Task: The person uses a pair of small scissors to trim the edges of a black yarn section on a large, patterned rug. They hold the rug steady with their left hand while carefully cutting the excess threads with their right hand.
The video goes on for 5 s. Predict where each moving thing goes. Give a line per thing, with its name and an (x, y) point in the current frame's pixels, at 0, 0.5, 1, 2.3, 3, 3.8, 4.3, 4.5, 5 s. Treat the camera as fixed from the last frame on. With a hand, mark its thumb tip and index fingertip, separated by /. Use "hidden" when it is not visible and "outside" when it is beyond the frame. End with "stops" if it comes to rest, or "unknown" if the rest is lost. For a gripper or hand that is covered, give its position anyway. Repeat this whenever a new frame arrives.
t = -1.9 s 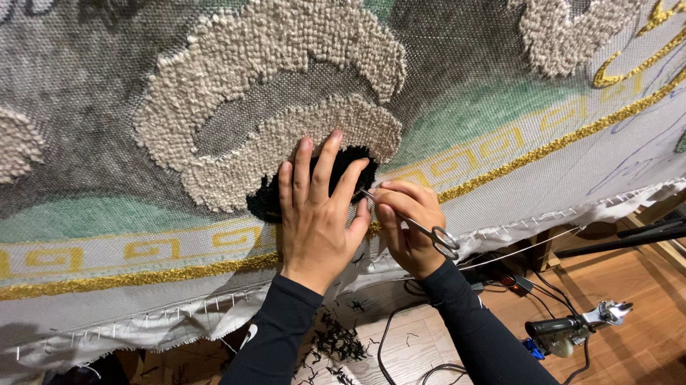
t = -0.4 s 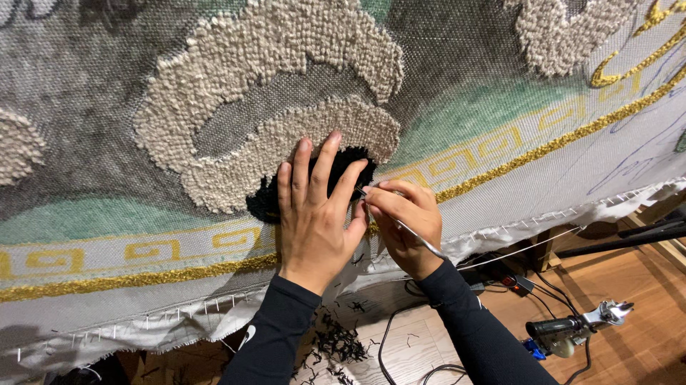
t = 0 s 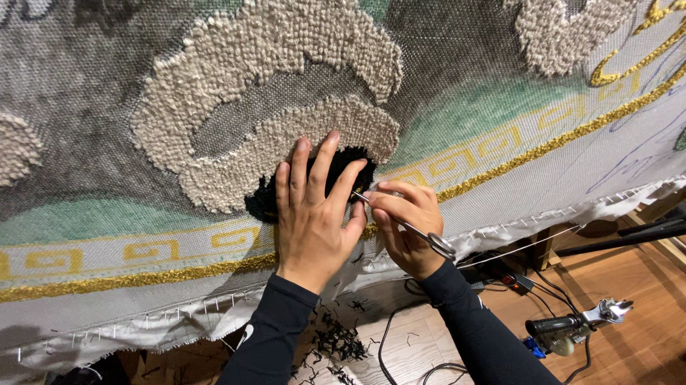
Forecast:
small silver scissors: (407, 226) (402, 227) (402, 228) (398, 231) (399, 229) (489, 212) (506, 237) (497, 230) (493, 214)
left hand: (358, 203)/(361, 163) (357, 203)/(360, 163) (357, 203)/(363, 164) (354, 208)/(361, 164) (355, 205)/(361, 164) (362, 255)/(348, 206) (369, 277)/(370, 227) (374, 275)/(368, 222) (371, 270)/(364, 221)
right hand: (377, 207)/(373, 201) (370, 206)/(367, 197) (371, 207)/(369, 200) (363, 210)/(363, 200) (366, 209)/(365, 201) (458, 208)/(456, 195) (492, 231)/(477, 219) (488, 227)/(473, 214) (468, 212)/(462, 196)

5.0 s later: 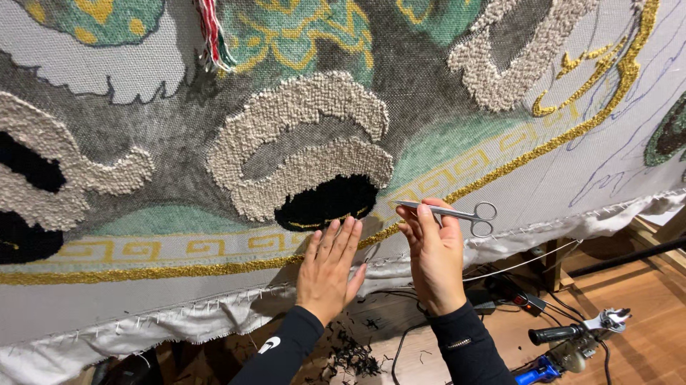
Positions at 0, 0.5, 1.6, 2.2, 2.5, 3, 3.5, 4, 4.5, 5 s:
small silver scissors: (446, 212) (428, 209) (431, 200) (417, 205) (415, 203) stops
left hand: (364, 265)/(356, 223) (358, 265)/(354, 224) (371, 244)/(372, 207) (375, 225)/(376, 189) (378, 225)/(377, 190) (377, 229)/(377, 197) (378, 229)/(377, 192) (378, 227)/(377, 191) (374, 224)/(364, 198) (373, 225)/(367, 190)
right hand: (426, 210)/(424, 200) (410, 210)/(413, 200) (412, 200)/(408, 194) (396, 200)/(396, 189) (393, 198)/(394, 189) (386, 196)/(386, 186) (391, 196)/(392, 186) (393, 195)/(394, 186) (385, 197)/(386, 187) (388, 197)/(387, 187)

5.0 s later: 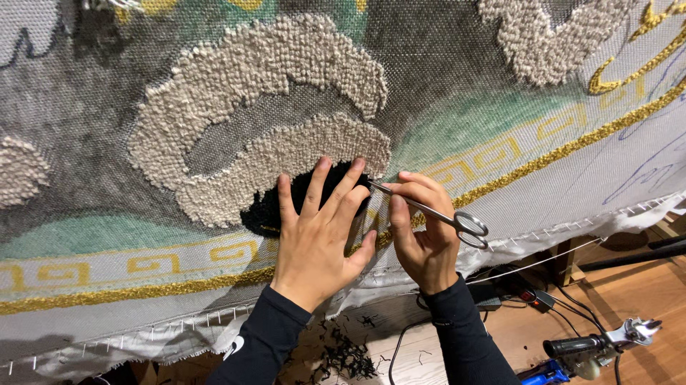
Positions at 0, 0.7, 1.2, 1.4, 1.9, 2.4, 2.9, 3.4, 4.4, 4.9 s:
left hand: (373, 234)/(364, 186) (365, 230)/(364, 180) (365, 231)/(368, 185) (363, 232)/(366, 185) (359, 231)/(365, 182) (357, 232)/(366, 183) stops

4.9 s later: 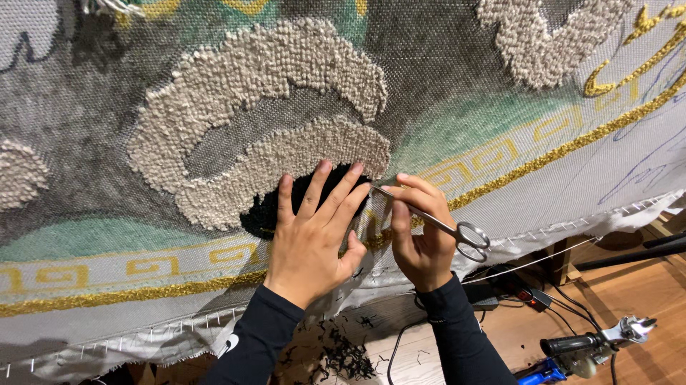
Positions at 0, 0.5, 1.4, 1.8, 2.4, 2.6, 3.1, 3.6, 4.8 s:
small silver scissors: (430, 218) (428, 217) (428, 217) (416, 214) (414, 223) (426, 224) (420, 215) (438, 216) (417, 202)
left hand: (354, 235)/(364, 183) (354, 238)/(364, 184) (353, 238)/(363, 184) (352, 239)/(364, 184) (353, 236)/(365, 182) (359, 211)/(359, 162) (362, 194)/(364, 150) (356, 199)/(354, 150) (343, 182)/(340, 150)
right hand: (396, 201)/(396, 188) (393, 202)/(395, 187) (395, 199)/(397, 186) (388, 201)/(389, 185) (387, 202)/(388, 190) (394, 206)/(396, 193) (389, 200)/(389, 186) (402, 199)/(402, 187) (376, 189)/(375, 176)

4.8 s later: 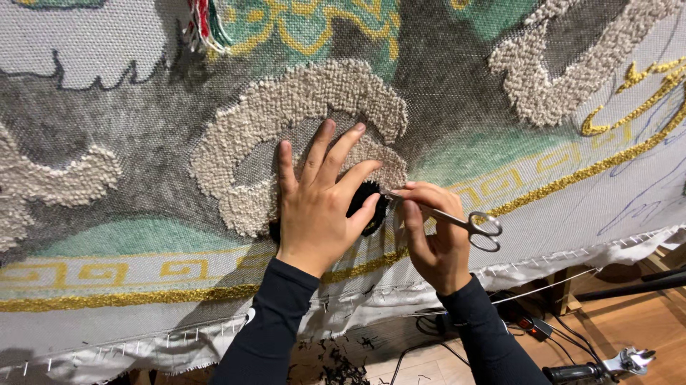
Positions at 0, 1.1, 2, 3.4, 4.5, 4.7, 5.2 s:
small silver scissors: (442, 215) (436, 212) (441, 215) (434, 214) (433, 218) (423, 220) (424, 217)

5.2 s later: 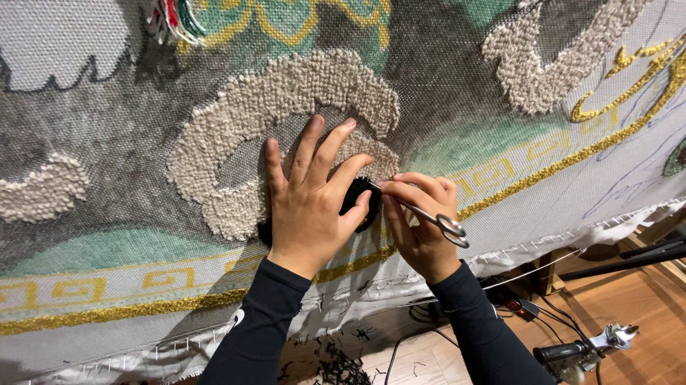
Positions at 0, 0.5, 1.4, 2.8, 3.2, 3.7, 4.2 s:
small silver scissors: (418, 212) (417, 215) (421, 216) (432, 215) (428, 213) (415, 215) (413, 211)

